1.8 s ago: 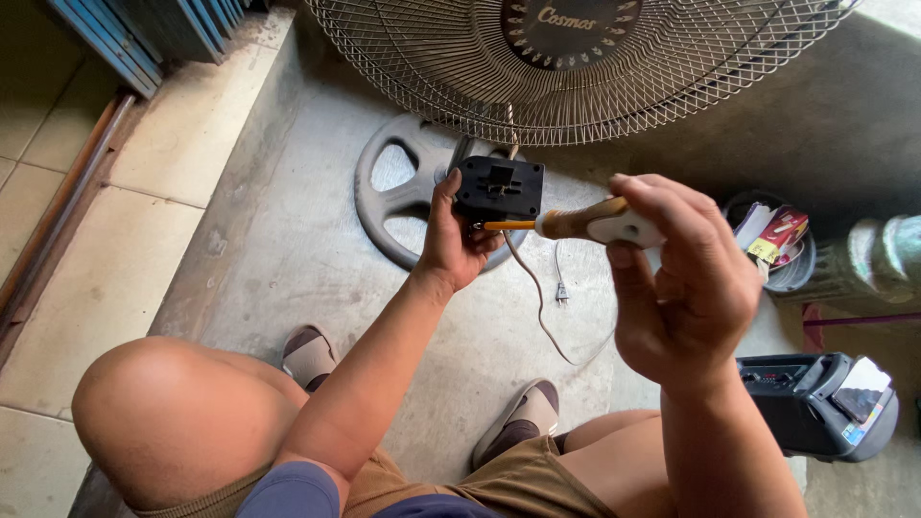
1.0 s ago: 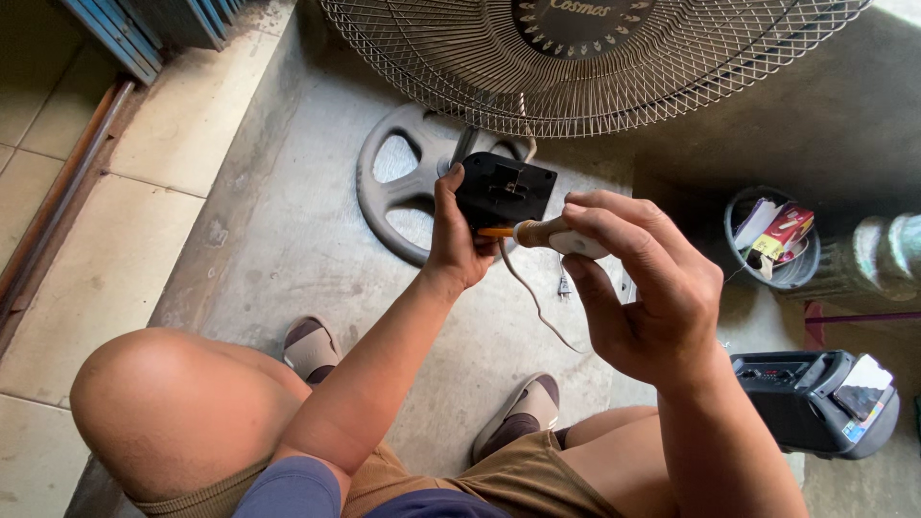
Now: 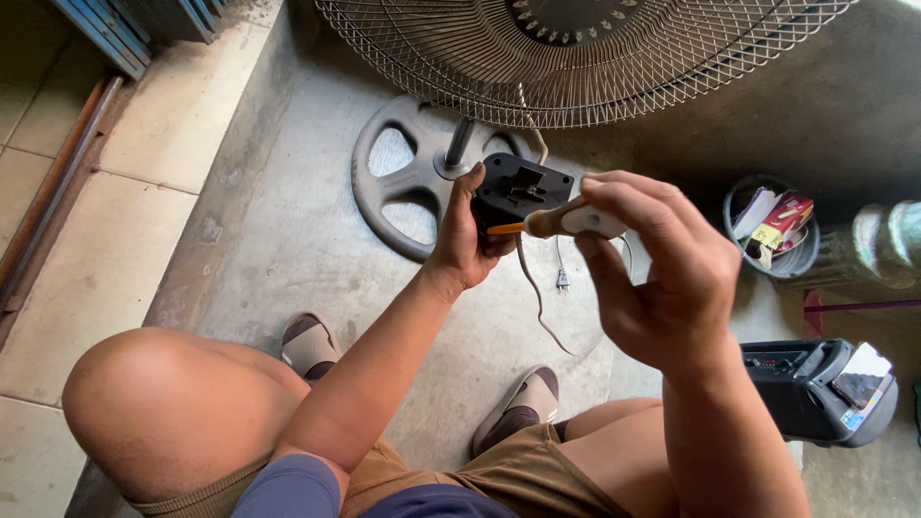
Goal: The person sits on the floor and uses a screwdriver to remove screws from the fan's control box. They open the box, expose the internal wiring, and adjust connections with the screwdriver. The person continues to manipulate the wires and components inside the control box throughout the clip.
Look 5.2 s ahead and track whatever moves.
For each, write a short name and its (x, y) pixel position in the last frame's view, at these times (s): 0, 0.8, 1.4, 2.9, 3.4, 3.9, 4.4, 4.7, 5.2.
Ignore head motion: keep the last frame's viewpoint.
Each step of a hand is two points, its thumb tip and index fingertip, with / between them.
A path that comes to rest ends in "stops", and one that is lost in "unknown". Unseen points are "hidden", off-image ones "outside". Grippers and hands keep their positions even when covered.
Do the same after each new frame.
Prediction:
orange and white screwdriver: (554, 222) (608, 185) (600, 191) (593, 187) (594, 197) (580, 182) (587, 189) (582, 190) (591, 185)
black fan control box with wiring: (515, 203) (516, 217) (517, 219) (511, 220) (509, 222) (504, 216) stops
black control box cover: (524, 193) (525, 211) (527, 215) (520, 214) (517, 218) (511, 209) stops
left hand: (476, 164)/(517, 195) (480, 189)/(518, 170) (489, 199)/(522, 172) (488, 201)/(511, 181) (486, 204)/(509, 185) (481, 198)/(502, 177) stops
right hand: (579, 227)/(596, 185) (657, 197)/(702, 159) (615, 203)/(686, 162) (620, 203)/(660, 138) (613, 237)/(653, 154) (610, 207)/(639, 144) (612, 204)/(651, 132) (611, 225)/(632, 152) (638, 216)/(692, 133)

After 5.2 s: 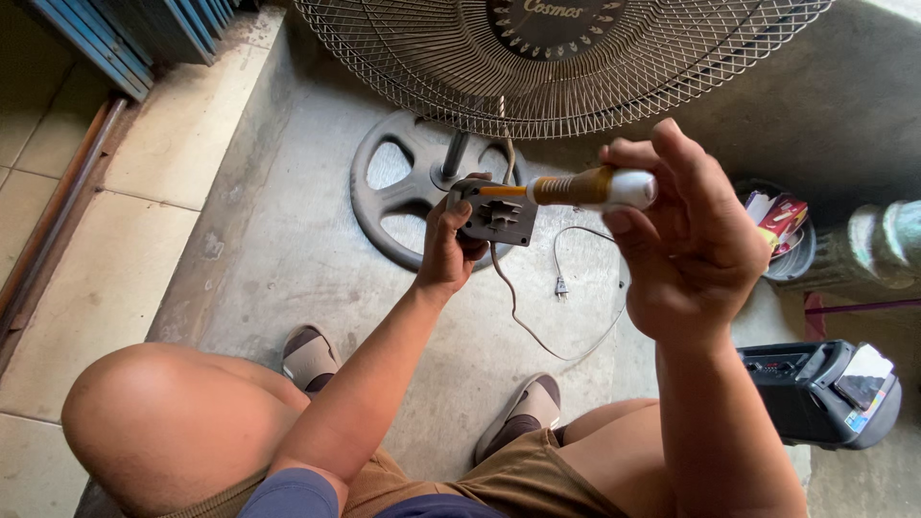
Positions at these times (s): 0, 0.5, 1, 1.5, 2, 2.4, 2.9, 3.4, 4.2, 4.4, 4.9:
right hand: (613, 218)/(660, 137) (607, 220)/(636, 155) (621, 209)/(650, 140) (586, 203)/(631, 133) (616, 222)/(652, 143) (621, 214)/(648, 145) (599, 209)/(638, 137) (617, 214)/(637, 153) (597, 217)/(637, 132) (616, 211)/(648, 132) (604, 184)/(641, 118)

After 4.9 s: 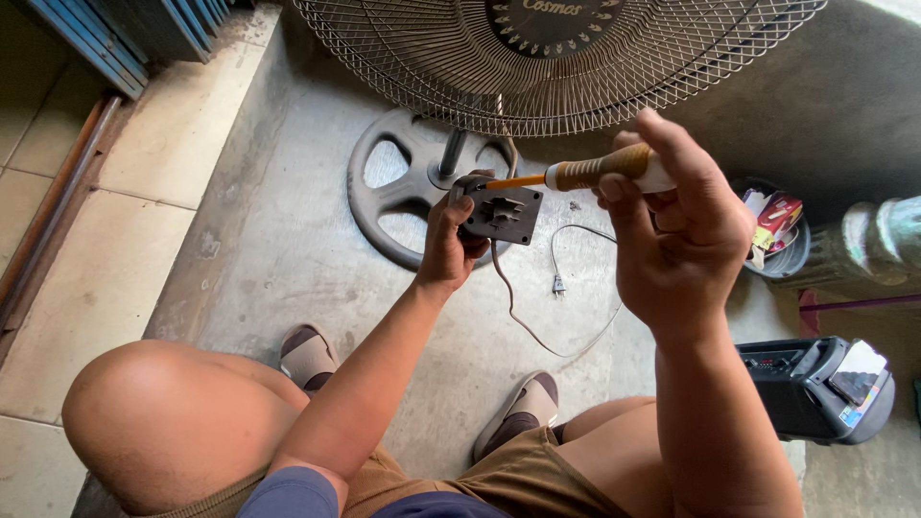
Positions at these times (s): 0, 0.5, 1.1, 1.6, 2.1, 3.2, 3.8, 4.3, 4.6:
orange and white screwdriver: (578, 174) (587, 193) (535, 218) (544, 213) (559, 221) (546, 298) (552, 288) (470, 346) (535, 364)
black fan control box with wiring: (498, 217) (485, 203) (487, 204) (481, 203) (507, 194) (442, 185) (453, 191) (463, 192) (463, 195)
black control box cover: (504, 210) (491, 193) (494, 192) (508, 198) (535, 192) (522, 233) (526, 236) (468, 368) (457, 367)
left hand: (466, 199)/(493, 177) (446, 173)/(483, 196) (448, 169)/(491, 195) (470, 185)/(491, 181) (520, 243)/(511, 172) (401, 192)/(453, 157) (421, 199)/(460, 153) (433, 207)/(464, 173) (430, 212)/(464, 170)
right hand: (605, 183)/(642, 118) (630, 207)/(666, 140) (559, 221)/(578, 168) (508, 243)/(536, 150) (518, 238)/(519, 173) (558, 241)/(511, 213) (551, 242)/(509, 212) (473, 390)/(466, 354) (448, 384)/(468, 368)

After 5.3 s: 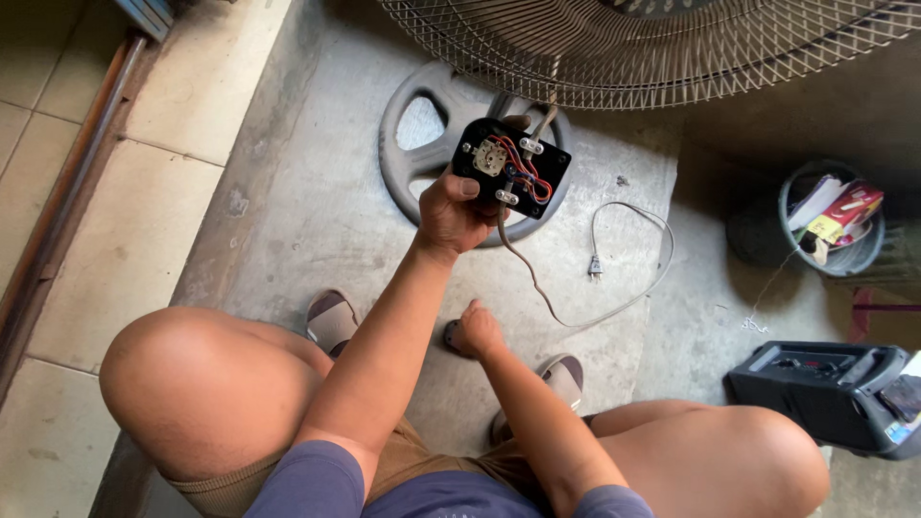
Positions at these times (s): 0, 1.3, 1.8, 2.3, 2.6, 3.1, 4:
orange and white screwdriver: hidden (567, 211) (576, 226) (573, 216) (573, 216) (581, 212) (612, 187)
black fan control box with wiring: (511, 167) (515, 186) (524, 205) (518, 193) (517, 191) (527, 191) (515, 183)
left hand: (472, 190)/(515, 139) (431, 151)/(490, 161) (486, 205)/(499, 215) (432, 284)/(432, 278) (429, 287)/(431, 280) (491, 210)/(494, 217) (507, 221)/(509, 158)
right hand: (463, 323)/(474, 309) (524, 235)/(558, 158) (532, 248)/(564, 175) (528, 239)/(563, 163) (528, 235)/(561, 163) (535, 237)/(567, 160) (602, 213)/(612, 161)

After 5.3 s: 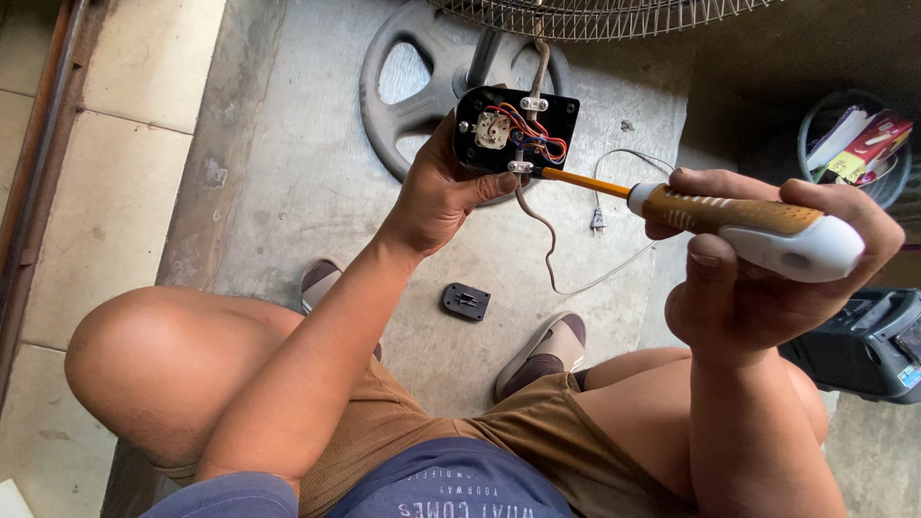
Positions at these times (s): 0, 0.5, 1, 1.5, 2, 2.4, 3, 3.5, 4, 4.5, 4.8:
orange and white screwdriver: (691, 210) (660, 225) (668, 202) (674, 197) (663, 197) (667, 191) (663, 189) (668, 194) (668, 211) (654, 194) (645, 197)
left hand: (513, 181)/(507, 110) (516, 179)/(500, 110) (515, 172)/(495, 110) (514, 168)/(496, 110) (512, 169)/(495, 114) (517, 173)/(494, 106) (510, 171)/(495, 112) (520, 183)/(498, 122) (522, 184)/(505, 125) stops
right hand: (699, 237)/(800, 198) (653, 241)/(755, 206) (686, 194)/(764, 214) (704, 195)/(776, 219) (673, 204)/(768, 193) (694, 204)/(751, 206) (682, 216)/(757, 177) (720, 200)/(749, 162) (681, 225)/(764, 179) (677, 207)/(745, 126) (687, 229)/(752, 147)

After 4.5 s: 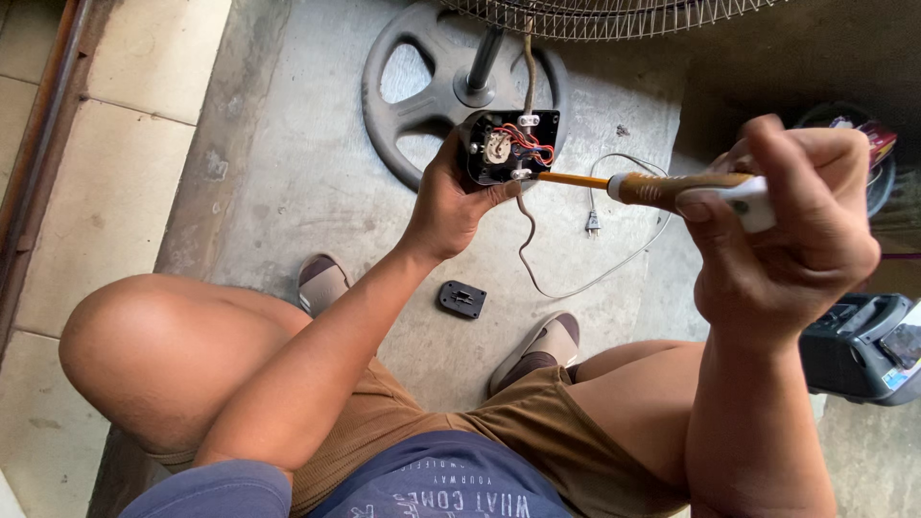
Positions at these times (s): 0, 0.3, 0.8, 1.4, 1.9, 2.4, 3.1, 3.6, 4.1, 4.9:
orange and white screwdriver: (656, 191) (650, 192) (664, 173) (651, 182) (649, 172) (646, 176) (644, 174) (650, 180) (661, 169) (684, 161)
black fan control box with wiring: (512, 147) (515, 148) (508, 140) (503, 138) (501, 135) (502, 137) (500, 134) (499, 135) (499, 131) (505, 128)
left hand: (520, 186)/(505, 132) (522, 185)/(506, 130) (517, 180)/(502, 129) (514, 174)/(499, 129) (512, 172)/(496, 123) (513, 173)/(497, 126) (510, 170)/(495, 123) (509, 171)/(494, 123) (510, 169)/(494, 123) (516, 169)/(502, 123)
right hand: (677, 205)/(745, 127) (689, 224)/(753, 145) (744, 197)/(827, 118) (703, 212)/(774, 128) (708, 211)/(762, 133) (697, 211)/(771, 136) (700, 213)/(759, 140) (688, 204)/(758, 141) (720, 198)/(802, 119) (747, 181)/(832, 129)

